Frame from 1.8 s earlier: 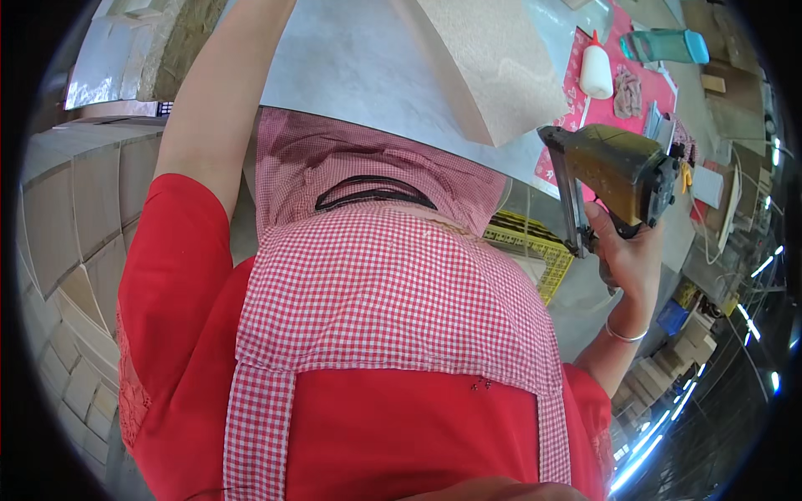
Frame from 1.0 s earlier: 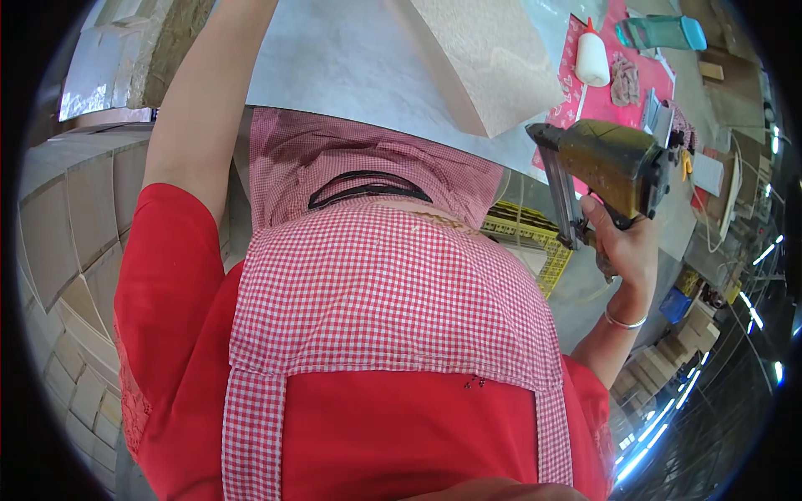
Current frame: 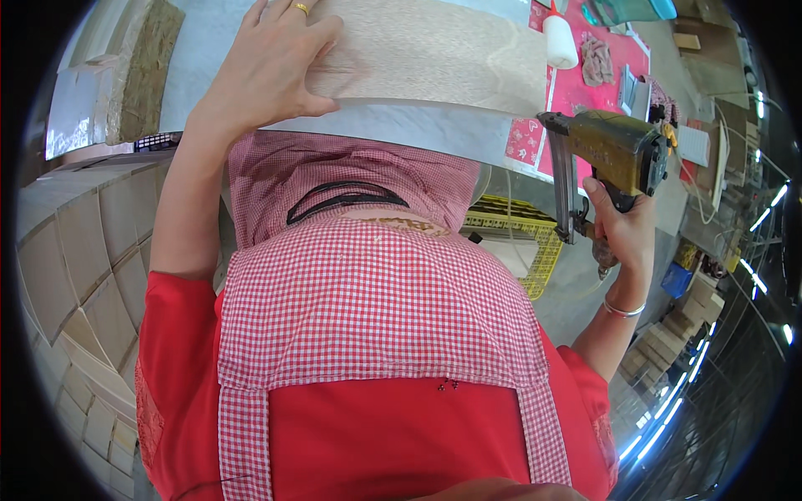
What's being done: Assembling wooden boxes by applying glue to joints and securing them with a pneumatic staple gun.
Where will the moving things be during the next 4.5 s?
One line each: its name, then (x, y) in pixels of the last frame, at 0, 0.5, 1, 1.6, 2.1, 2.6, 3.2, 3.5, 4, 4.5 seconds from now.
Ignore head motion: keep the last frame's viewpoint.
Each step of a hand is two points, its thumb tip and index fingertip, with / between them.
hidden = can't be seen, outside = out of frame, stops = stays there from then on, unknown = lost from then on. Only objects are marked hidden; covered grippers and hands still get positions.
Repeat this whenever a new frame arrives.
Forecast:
pneumatic staple gun: (606, 160) (584, 154) (577, 151) (478, 165) (477, 162) (442, 98) (461, 85) (643, 121) hidden hidden
open wooden box: (426, 56) (455, 63) (454, 65) (424, 70) (419, 65) (402, 52) (405, 52) (387, 34) (308, 23) (65, 124)
left hand: (323, 89)/(325, 34) (395, 110)/(391, 46) (403, 116)/(390, 32) (366, 136)/(315, 23) (373, 131)/(315, 33) (376, 136)/(314, 34) (381, 135)/(318, 32) (263, 98)/(266, 66) (280, 94)/(248, 80) (134, 286)/(101, 247)
right hand: (585, 182)/(594, 181) (560, 181)/(577, 158) (548, 180)/(566, 154) (452, 211)/(474, 172) (447, 214)/(473, 177) (427, 148)/(454, 123) (449, 124)/(478, 114) (623, 133)/(631, 132) (566, 135)/(589, 109) (544, 23)/(562, 14)

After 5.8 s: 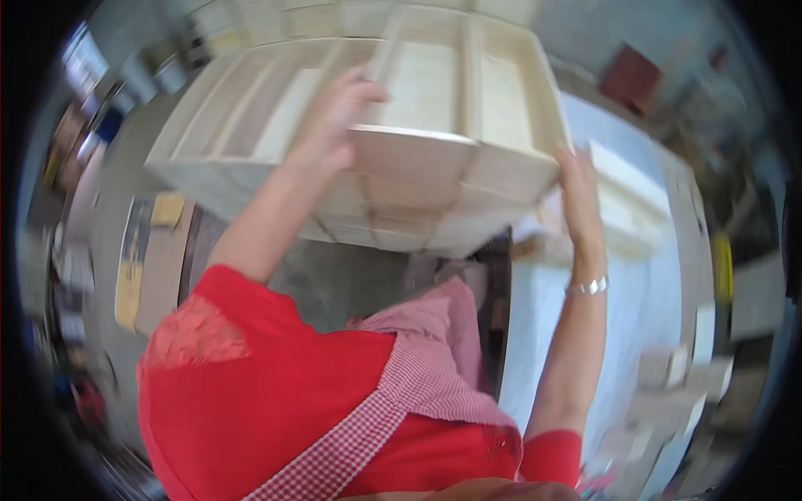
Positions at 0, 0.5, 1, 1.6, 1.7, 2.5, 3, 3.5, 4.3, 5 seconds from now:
open wooden box: (420, 100) (406, 115) stops
long pale wooden plank: (629, 175) (629, 175) (629, 175) (638, 172) (648, 199) (559, 295) (564, 341) stops
small square wooden end piece: hidden (626, 435) (619, 437) (618, 452) (618, 454) (548, 429) (556, 410) (559, 411) (563, 413) (568, 418)
left hand: (371, 105)/(377, 76) (484, 243)/(503, 239) (626, 212)/(629, 178) (622, 193)/(626, 146) (629, 224)/(640, 174) (522, 365)/(565, 366) (530, 399)/(579, 394) stops
right hand: (554, 144)/(540, 145) (618, 374)/(630, 392) (612, 421)/(610, 452) (613, 436)/(616, 465) (613, 438)/(616, 465) (519, 423)/(563, 424) (522, 402)/(566, 399) unknown

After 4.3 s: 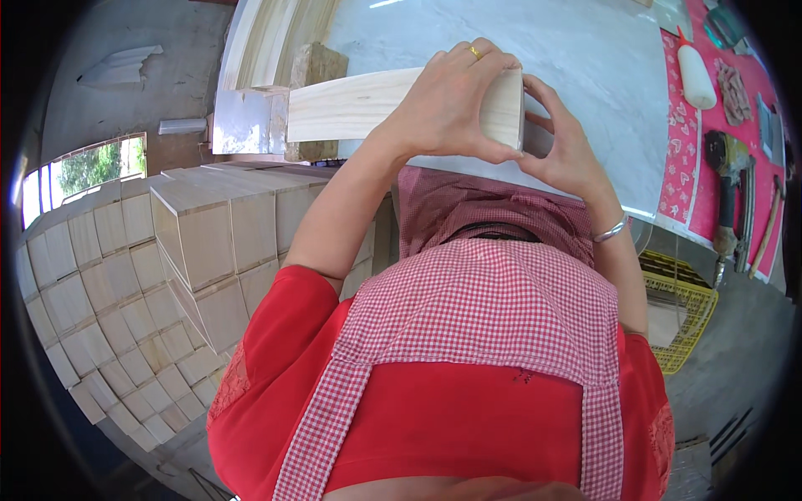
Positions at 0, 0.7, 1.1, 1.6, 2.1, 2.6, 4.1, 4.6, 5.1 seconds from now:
pneumatic staple gun: (731, 182) (731, 182) (731, 182) (731, 182) (732, 169) (744, 161) (631, 60) (626, 58) (743, 161)
long pale wooden plank: (401, 105) (405, 106) (412, 106) (408, 106) (390, 108) (399, 99) (403, 103) (400, 104) (379, 76)
small square wooden end piece: (521, 113) (522, 113) (528, 113) (527, 111) hidden hidden hidden hidden outside
left hand: (505, 147)/(514, 69) (506, 145)/(513, 70) (509, 151)/(513, 71) (510, 145)/(514, 69) (523, 142)/(523, 65) (529, 142)/(529, 58) (537, 144)/(513, 71) (538, 149)/(516, 67) (440, 41)/(414, 36)
right hand: (515, 155)/(522, 80) (499, 212)/(521, 138) (511, 178)/(537, 95) (526, 233)/(541, 156) (720, 197)/(741, 197) (731, 191)/(738, 187) (635, 106)/(643, 63) (633, 88)/(647, 70) (737, 193)/(755, 162)

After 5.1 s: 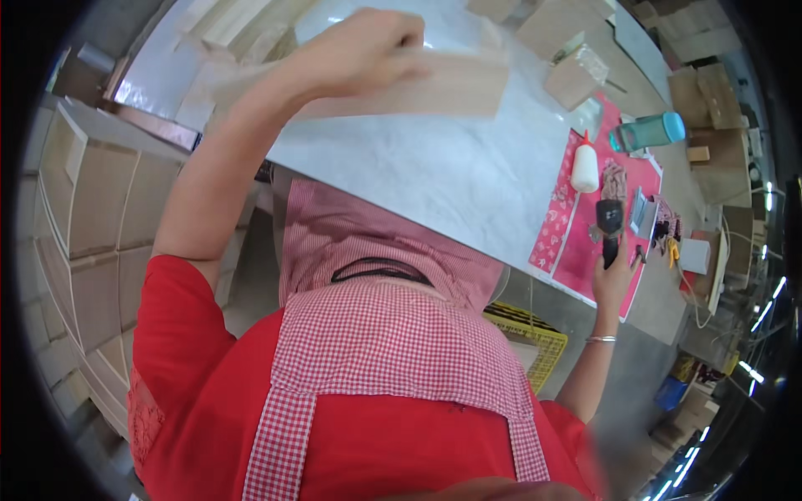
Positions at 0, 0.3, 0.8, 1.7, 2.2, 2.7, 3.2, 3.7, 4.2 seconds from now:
pneumatic staple gun: (612, 232) (599, 247) stops
long pale wooden plank: (370, 85) (442, 91) (412, 144) (376, 133) (418, 132) (433, 135) stops
small square wooden end piece: (569, 83) (569, 83) (558, 124) (531, 202) (509, 190) (501, 181) (500, 183) (498, 185) (516, 190)
left hand: (422, 81)/(397, 65) (401, 79)/(400, 77) (385, 166)/(390, 173) (464, 204)/(480, 157) (483, 205)/(517, 149) (490, 205)/(524, 150) (488, 204)/(522, 152) stops
right hand: (601, 254)/(623, 233) (587, 257)/(611, 249) (556, 91)/(579, 115) (518, 215)/(519, 222) (482, 202)/(514, 174) (470, 195)/(511, 165) (471, 196)/(508, 168) (469, 197)/(507, 167) (477, 214)/(525, 158)

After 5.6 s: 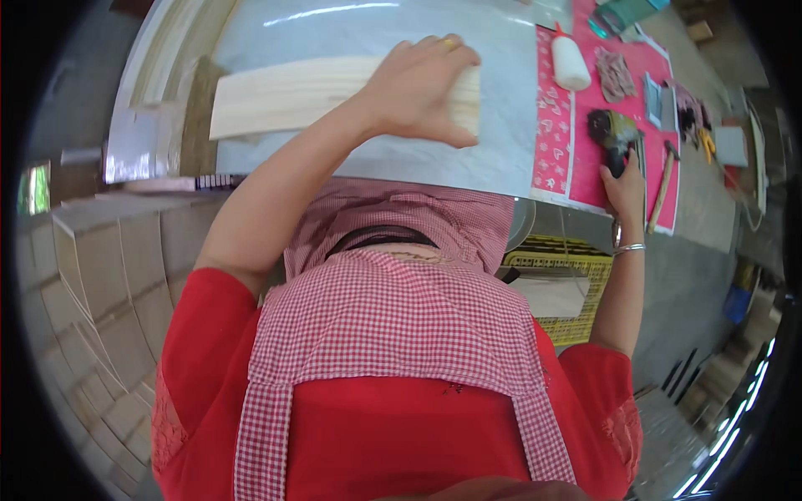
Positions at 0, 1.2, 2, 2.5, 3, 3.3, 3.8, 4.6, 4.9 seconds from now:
pneumatic staple gun: (617, 142) (544, 134) (549, 63) (525, 55) (592, 78) (639, 139) (608, 151) stops
long pale wooden plank: (345, 94) (334, 92) (333, 88) (332, 90) (321, 95) (342, 110) (375, 136) (383, 126) (383, 126)
small square wooden end piece: hidden (228, 149) (224, 146) (225, 146) (223, 149) (217, 94) (254, 139) (273, 123) (273, 123)
small square wooden end piece: (480, 106) (428, 149) hidden hidden (409, 132) (395, 52) (477, 111) hidden hidden
white glue bottle with red nozzle: (569, 60) (569, 60) (569, 60) (569, 60) (569, 60) (569, 60) (569, 60) (383, 101) (330, 124)
left hand: (465, 131)/(473, 63) (477, 141)/(468, 73) (477, 136)/(465, 69) (476, 138)/(466, 68) (454, 106)/(434, 44) (390, 109)/(389, 89) (420, 163)/(415, 118) (429, 140)/(410, 88) (415, 132)/(396, 91)
right hand: (604, 162)/(628, 154) (577, 170)/(585, 126) (581, 103)/(587, 69) (570, 92)/(575, 61) (609, 115)/(619, 90) (637, 170)/(652, 143) (578, 81)/(612, 71) (407, 105)/(442, 53) (343, 139)/(365, 69)

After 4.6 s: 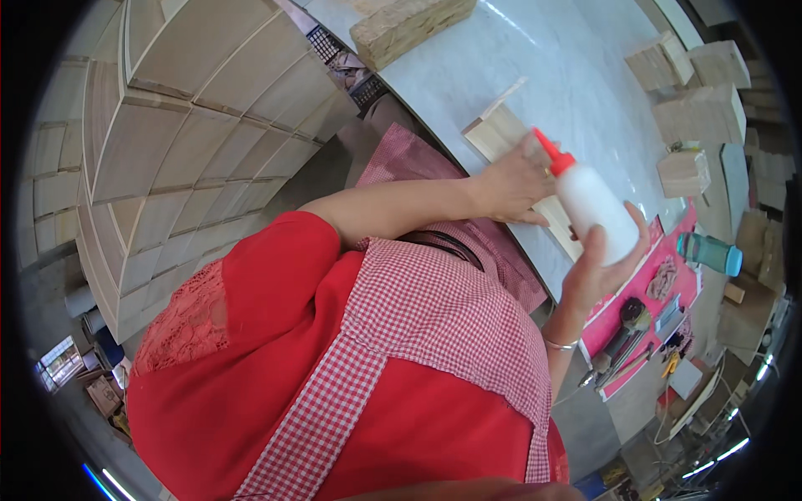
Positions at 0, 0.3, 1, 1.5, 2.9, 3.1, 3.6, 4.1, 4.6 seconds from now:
long pale wooden plank: (549, 198) (549, 198) (549, 198) (529, 158) (558, 168) stops
small square wooden end piece: (497, 113) (497, 113) (497, 113) (488, 63) (520, 65) (520, 65) (520, 65) (520, 65) hidden
small square wooden end piece: hidden hidden (618, 257) (609, 239) (603, 254) stops
white glue bottle with red nozzle: (593, 207) (561, 187) (584, 151) (673, 274) (638, 300) (640, 296) (640, 252) (644, 256) hidden
long pale wooden plank: hidden hidden hidden hidden hidden hidden outside outside (664, 131)
left hand: (546, 224)/(568, 181) (544, 210)/(558, 172) (539, 220)/(558, 172) (511, 175)/(541, 134) unknown
right hand: (601, 226)/(632, 210) (551, 199)/(601, 175) (573, 156)/(619, 143) (689, 299)/(694, 282) (645, 306)/(664, 304) (644, 303)/(654, 304) (644, 254)/(646, 267) (646, 287)/(654, 294) (682, 246)/(670, 217)

